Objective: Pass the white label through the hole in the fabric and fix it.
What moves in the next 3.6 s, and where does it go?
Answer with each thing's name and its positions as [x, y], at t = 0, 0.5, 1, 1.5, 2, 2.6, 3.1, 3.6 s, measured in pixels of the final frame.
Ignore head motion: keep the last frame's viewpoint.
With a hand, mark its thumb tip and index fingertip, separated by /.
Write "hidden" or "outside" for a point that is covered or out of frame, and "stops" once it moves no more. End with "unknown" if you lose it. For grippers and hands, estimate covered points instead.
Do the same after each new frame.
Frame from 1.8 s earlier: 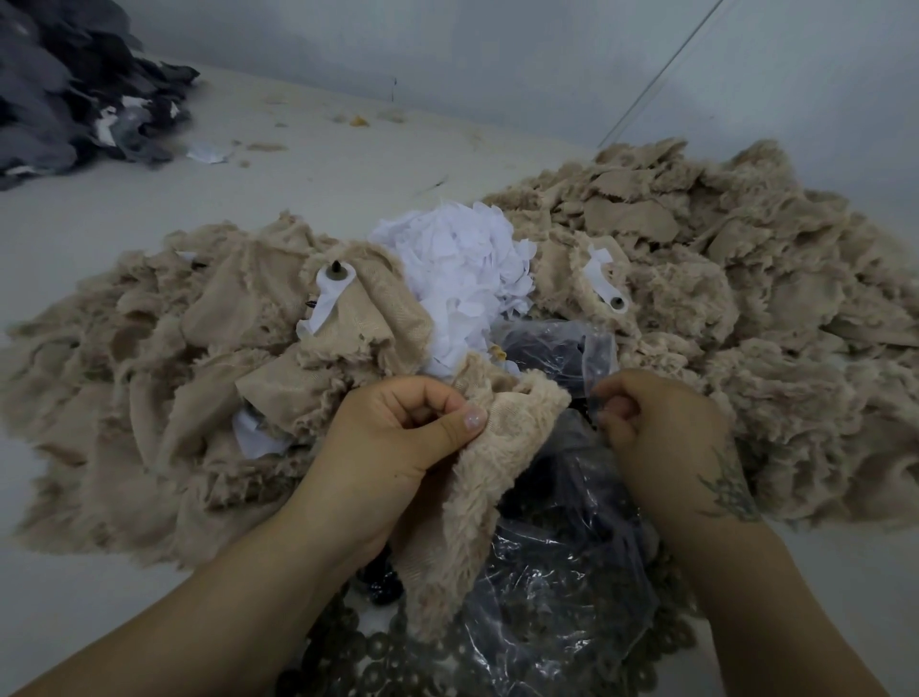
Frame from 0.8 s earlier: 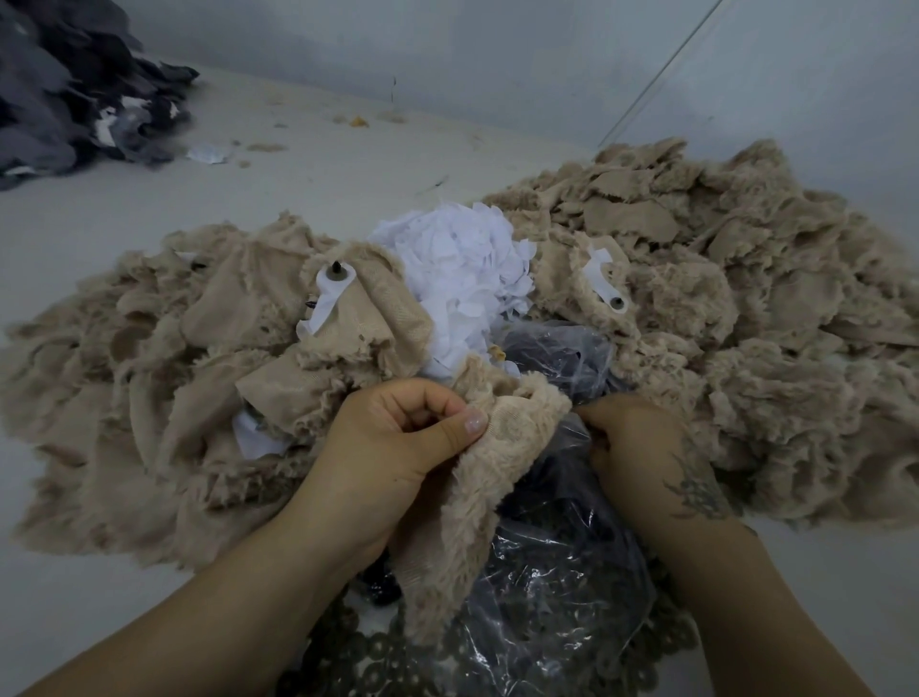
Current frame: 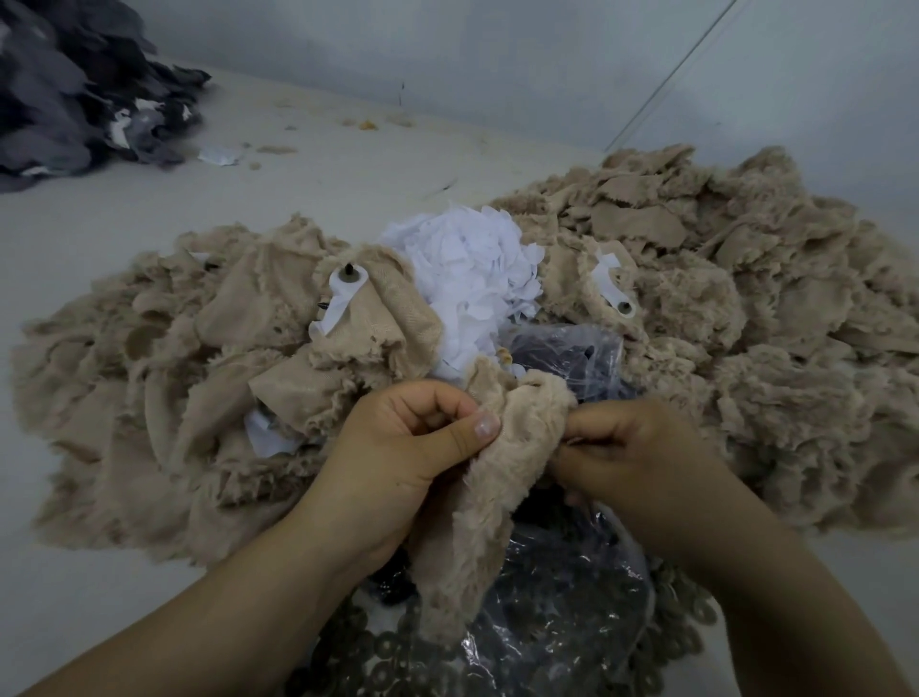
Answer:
beige plush fabric piece: [481, 496] [484, 498] [489, 504] [489, 508] [498, 502] [499, 504] stops
left hand: [503, 427]/[489, 428] [508, 428]/[498, 436] [508, 426]/[494, 438] [503, 432]/[490, 442] [499, 418]/[505, 433] [509, 422]/[504, 427] [510, 426]/[496, 439] [509, 423]/[503, 442]
right hand: [538, 456]/[517, 458] [509, 433]/[499, 423] [507, 433]/[497, 422] [521, 430]/[533, 471] [524, 406]/[538, 436] [525, 406]/[574, 479] [512, 432]/[583, 492] [517, 431]/[527, 445]

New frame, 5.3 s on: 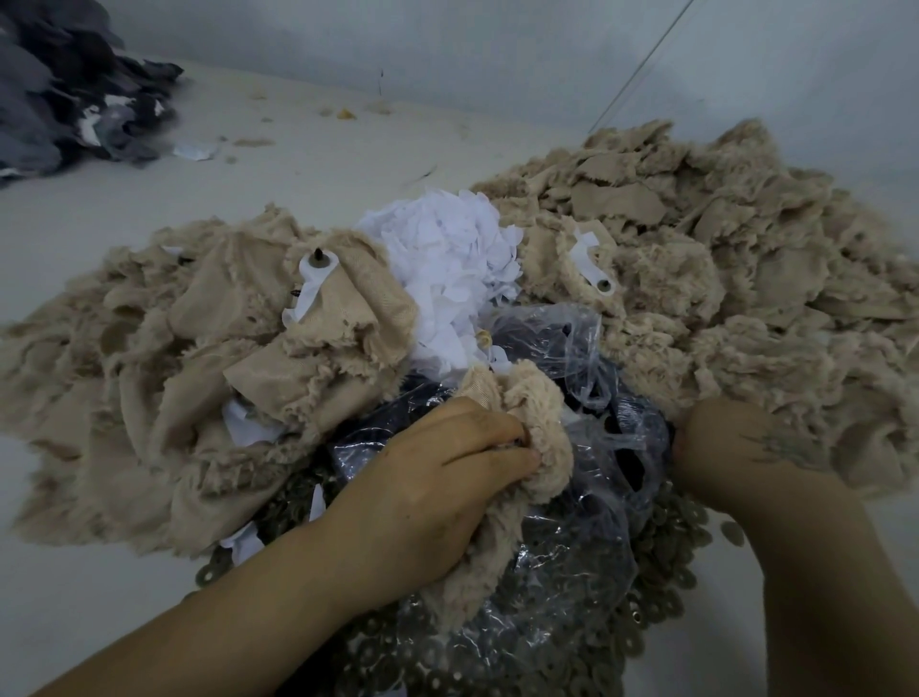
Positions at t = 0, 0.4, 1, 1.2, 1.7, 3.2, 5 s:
beige plush fabric piece: hidden [508, 489] [533, 493] [529, 492] [542, 503] [500, 497] [488, 453]
clear plastic bag: hidden [569, 521] [570, 529] [570, 529] [603, 519] [562, 442] [553, 383]

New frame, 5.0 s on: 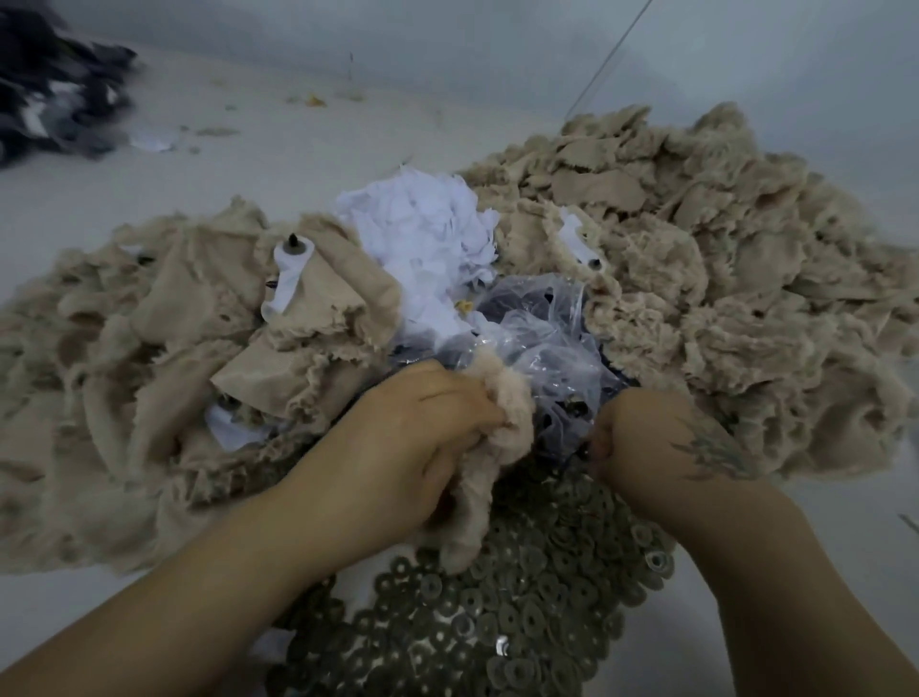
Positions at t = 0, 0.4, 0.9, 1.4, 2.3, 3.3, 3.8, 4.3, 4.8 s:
beige plush fabric piece: [481, 453] [494, 459] [505, 469] [507, 462] [487, 463] [492, 469] [502, 471] [495, 419] [492, 442]
clear plastic bag: [543, 377] [546, 371] [505, 339] [505, 339] [505, 339] [505, 339] [505, 339] [536, 442] [522, 471]
olive plastic washer: hidden hidden hidden [518, 380] [491, 374] hidden hidden [489, 357] [474, 409]
left hand: [458, 436]/[492, 417] [479, 436]/[515, 420] [507, 425]/[530, 419] [505, 416]/[518, 397] [491, 390]/[472, 385] [474, 381]/[471, 380] [467, 391]/[467, 398] [467, 362]/[454, 346] [514, 384]/[463, 397]
right hand: [591, 448]/[594, 452] [583, 458]/[575, 460] [552, 369]/[537, 371] [520, 389]/[507, 371] [501, 372]/[489, 352] [492, 387]/[487, 364] [494, 376]/[485, 371] [558, 296]/[562, 391] [505, 364]/[481, 375]

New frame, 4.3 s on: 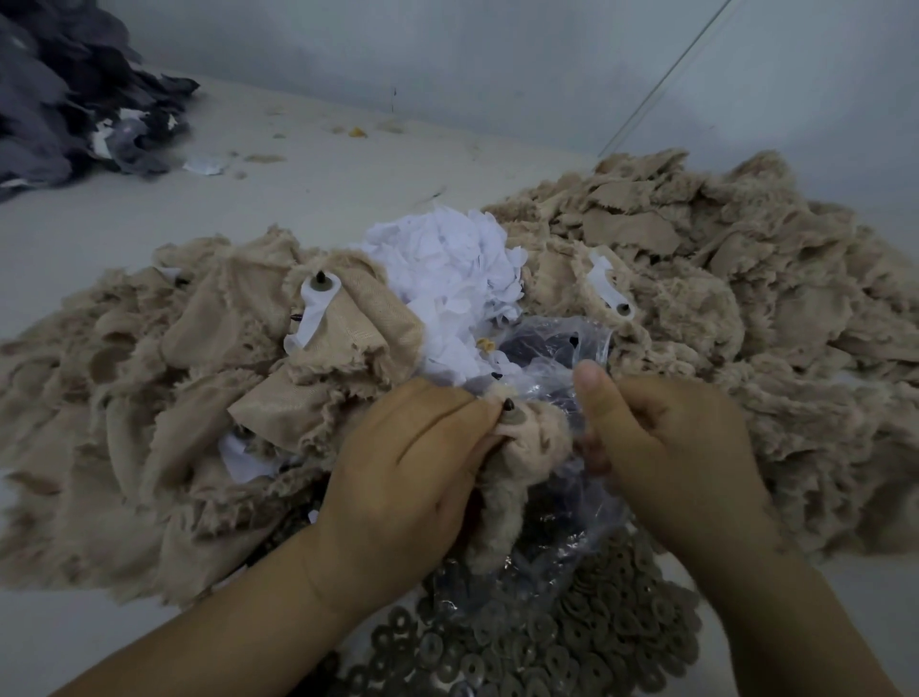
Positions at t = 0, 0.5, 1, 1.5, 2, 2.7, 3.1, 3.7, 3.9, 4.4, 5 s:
beige plush fabric piece: [510, 474] [505, 500] [498, 486] [494, 488] [491, 493] [441, 499] [451, 511] [468, 515] [472, 516] [486, 508] [495, 504]
clear plastic bag: [553, 510] [535, 551] [535, 551] [535, 551] [535, 551] [528, 521] [552, 456] [536, 565] stops
olive plastic washer: [508, 408] [489, 462] hidden hidden hidden hidden hidden [454, 474] [454, 475] [480, 476] [483, 480]
left hand: [484, 413]/[473, 393] [532, 442]/[478, 448] [504, 419]/[478, 440] [500, 408]/[470, 445] [496, 402]/[488, 433] [409, 405]/[413, 428] [443, 416]/[443, 432] [465, 423]/[459, 439] [467, 424]/[466, 437] [492, 421]/[492, 436] [491, 423]/[493, 439]
right hand: [584, 354]/[584, 448] [524, 417]/[498, 424] [522, 425]/[506, 429] [524, 405]/[473, 411] [510, 413]/[467, 411] [529, 459]/[503, 449] [536, 519]/[516, 496] [543, 452]/[533, 459] [541, 455]/[535, 458] [503, 446]/[491, 429] [494, 436]/[492, 418]

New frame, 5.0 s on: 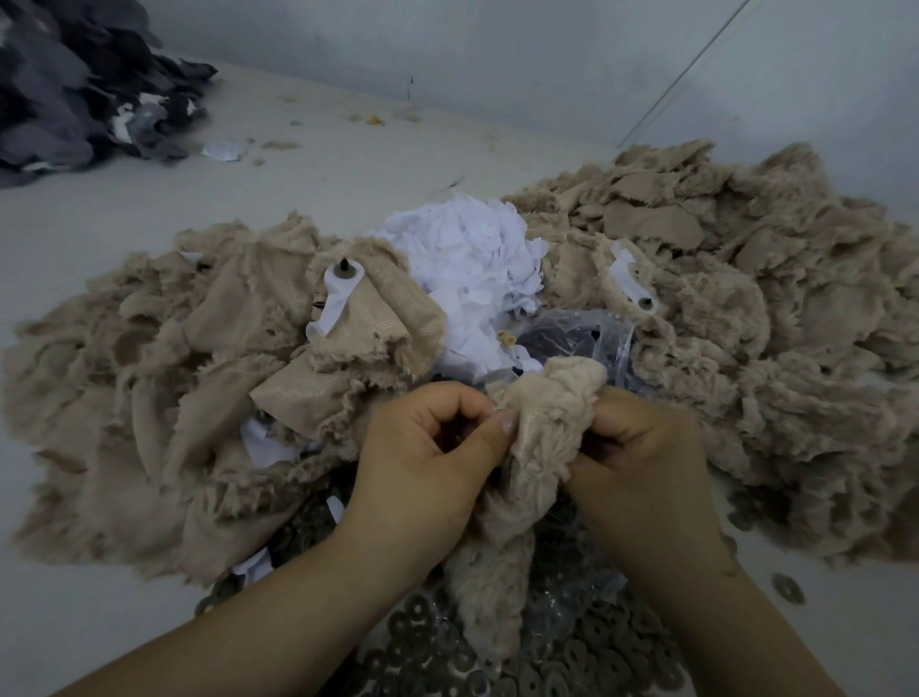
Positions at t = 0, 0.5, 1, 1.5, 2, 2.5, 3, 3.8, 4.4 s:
left hand: [515, 414]/[516, 431] [527, 415]/[522, 439] [509, 405]/[515, 431] [509, 398]/[505, 423] [505, 403]/[504, 427] [517, 423]/[504, 441] [515, 428]/[507, 433] [524, 430]/[515, 425] [517, 423]/[510, 435]
right hand: [517, 428]/[516, 409] [542, 418]/[529, 407] [538, 416]/[529, 405] [520, 413]/[511, 397] [511, 421]/[522, 449] [515, 421]/[537, 452] [512, 427]/[525, 433] [531, 415]/[531, 417] [540, 412]/[534, 412]

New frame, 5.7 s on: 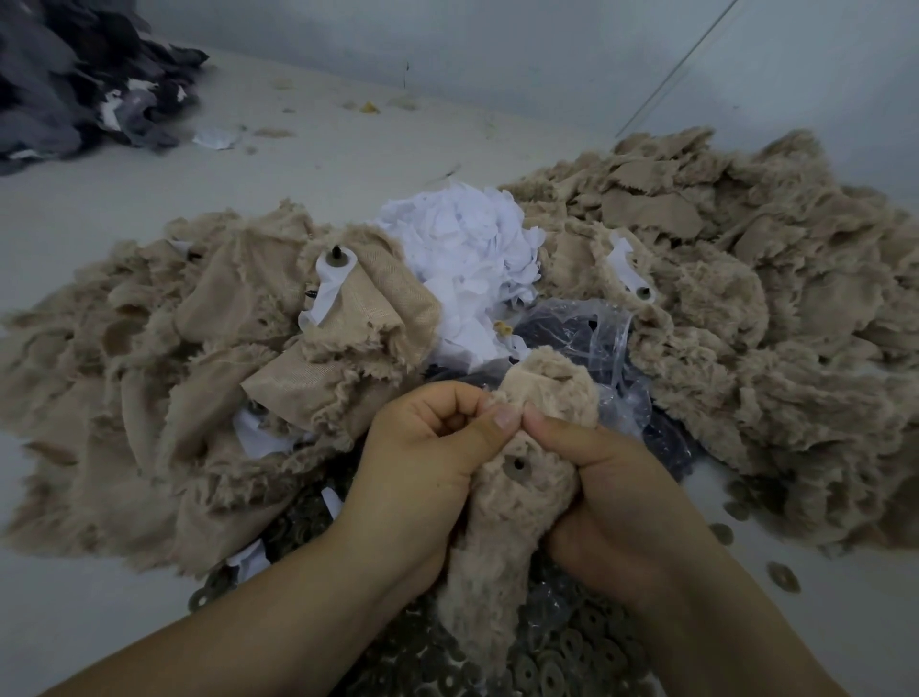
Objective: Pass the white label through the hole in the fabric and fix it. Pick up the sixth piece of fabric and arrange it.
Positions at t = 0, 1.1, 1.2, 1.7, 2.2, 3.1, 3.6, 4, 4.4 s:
olive plastic washer: [518, 466] [493, 438] [494, 439] [505, 448] [510, 449] [507, 466] [507, 481] [515, 478] [517, 476]
left hand: [526, 413]/[517, 430] [494, 392]/[501, 406] [498, 391]/[501, 407] [513, 403]/[509, 413] [513, 401]/[507, 419] [498, 402]/[493, 436] [490, 357]/[489, 349] [520, 368]/[518, 385] [534, 388]/[538, 405]
right hand: [511, 412]/[469, 401] [520, 421]/[512, 389] [523, 420]/[509, 388] [524, 422]/[511, 390] [531, 402]/[516, 387] [534, 415]/[526, 392] [520, 417]/[536, 348] [523, 417]/[533, 358] [522, 410]/[527, 367]

